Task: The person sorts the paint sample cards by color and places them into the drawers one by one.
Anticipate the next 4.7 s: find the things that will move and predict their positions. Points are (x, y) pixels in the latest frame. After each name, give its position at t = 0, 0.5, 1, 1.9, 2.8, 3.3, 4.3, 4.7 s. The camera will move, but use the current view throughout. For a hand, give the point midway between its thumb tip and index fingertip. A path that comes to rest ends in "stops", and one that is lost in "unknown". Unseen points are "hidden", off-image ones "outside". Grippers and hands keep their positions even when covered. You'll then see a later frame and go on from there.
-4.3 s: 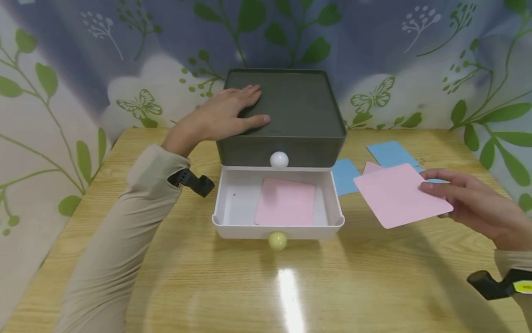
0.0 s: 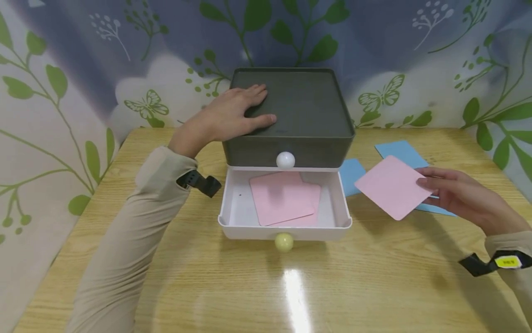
pink paint sample card: (395, 187) (392, 197) (352, 220) (275, 189) (275, 189) (275, 189) hidden hidden
white drawer with yellow knob: (285, 206) (285, 206) (285, 206) (285, 206) (285, 204) (285, 190) (283, 178) (283, 178)
right hand: (407, 179) (404, 184) (373, 199) (337, 252) (288, 249) (285, 216) (287, 208) (273, 200)

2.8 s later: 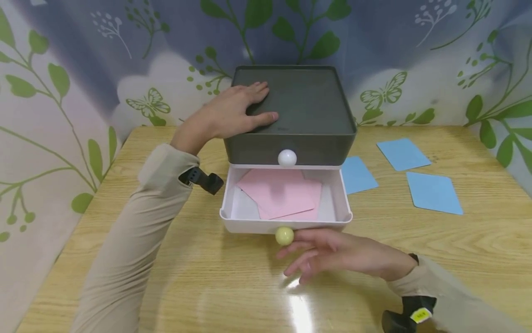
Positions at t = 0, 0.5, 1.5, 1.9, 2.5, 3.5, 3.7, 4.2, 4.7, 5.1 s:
white drawer with yellow knob: (286, 202) (286, 188) (285, 176) stops
yellow-green drawer with gray knob: hidden hidden (282, 195) (282, 195) (282, 196) (284, 216) (284, 220) stops
right hand: (289, 247) (286, 214) (289, 206) (274, 198) (271, 200) (270, 244) (271, 251) (271, 256) stops

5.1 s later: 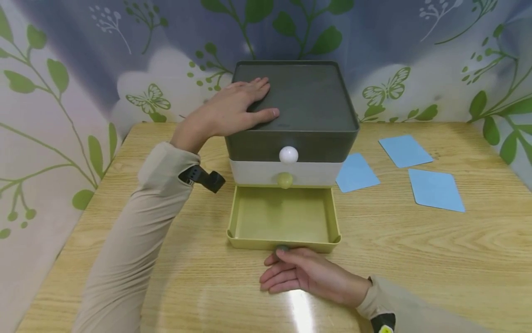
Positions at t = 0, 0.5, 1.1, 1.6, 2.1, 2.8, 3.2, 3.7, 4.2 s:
blue paint sample card: (436, 190) (436, 190) (436, 190) (436, 190) (436, 190) (434, 190) (430, 207) (416, 220) (388, 213)
right hand: (271, 256) (274, 248) (273, 254) (301, 266) (390, 212) (427, 189) (426, 197) (426, 204) (407, 204)

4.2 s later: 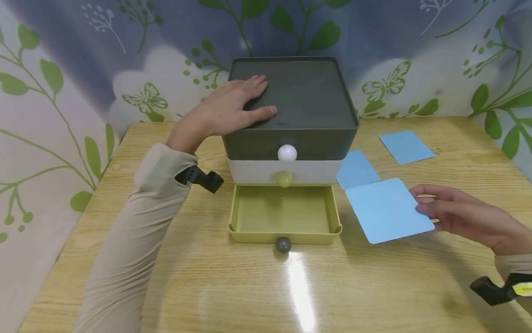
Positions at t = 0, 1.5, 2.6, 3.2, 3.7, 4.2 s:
blue paint sample card: (389, 211) (275, 210) stops
blue paint sample card: (407, 147) (407, 147) (392, 148) (402, 172) (407, 186) (426, 197)
right hand: (408, 201) (382, 172) (400, 147) (396, 166) (399, 174) (424, 175)

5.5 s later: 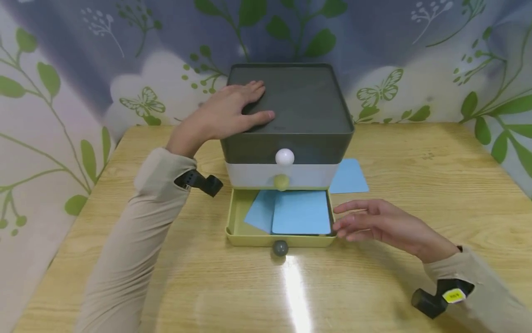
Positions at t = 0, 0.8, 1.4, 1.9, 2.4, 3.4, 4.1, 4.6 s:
blue paint sample card: (302, 213) (279, 207) stops
blue paint sample card: (348, 177) (347, 177) (346, 177) (350, 195) (367, 205) (362, 221) (353, 230) (347, 235)
right hand: (338, 214) (343, 180) (342, 176) (345, 187) (381, 199) (383, 221) (374, 226) (369, 228)

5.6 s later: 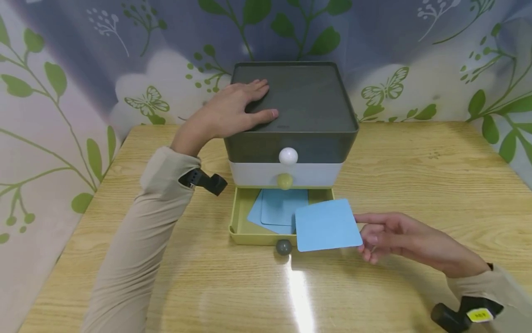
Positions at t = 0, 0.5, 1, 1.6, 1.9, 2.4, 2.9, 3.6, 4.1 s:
yellow-green drawer with gray knob: (285, 216) (285, 216) (285, 216) (285, 216) (285, 216) (285, 216) (285, 216) (281, 214) (285, 200)
blue paint sample card: (327, 226) (319, 219) (309, 216) (308, 216) (308, 216) (291, 210) stops
right hand: (354, 224) (351, 224) (347, 224) (331, 226) (339, 238) (337, 249) (295, 273) (270, 250) (275, 220)

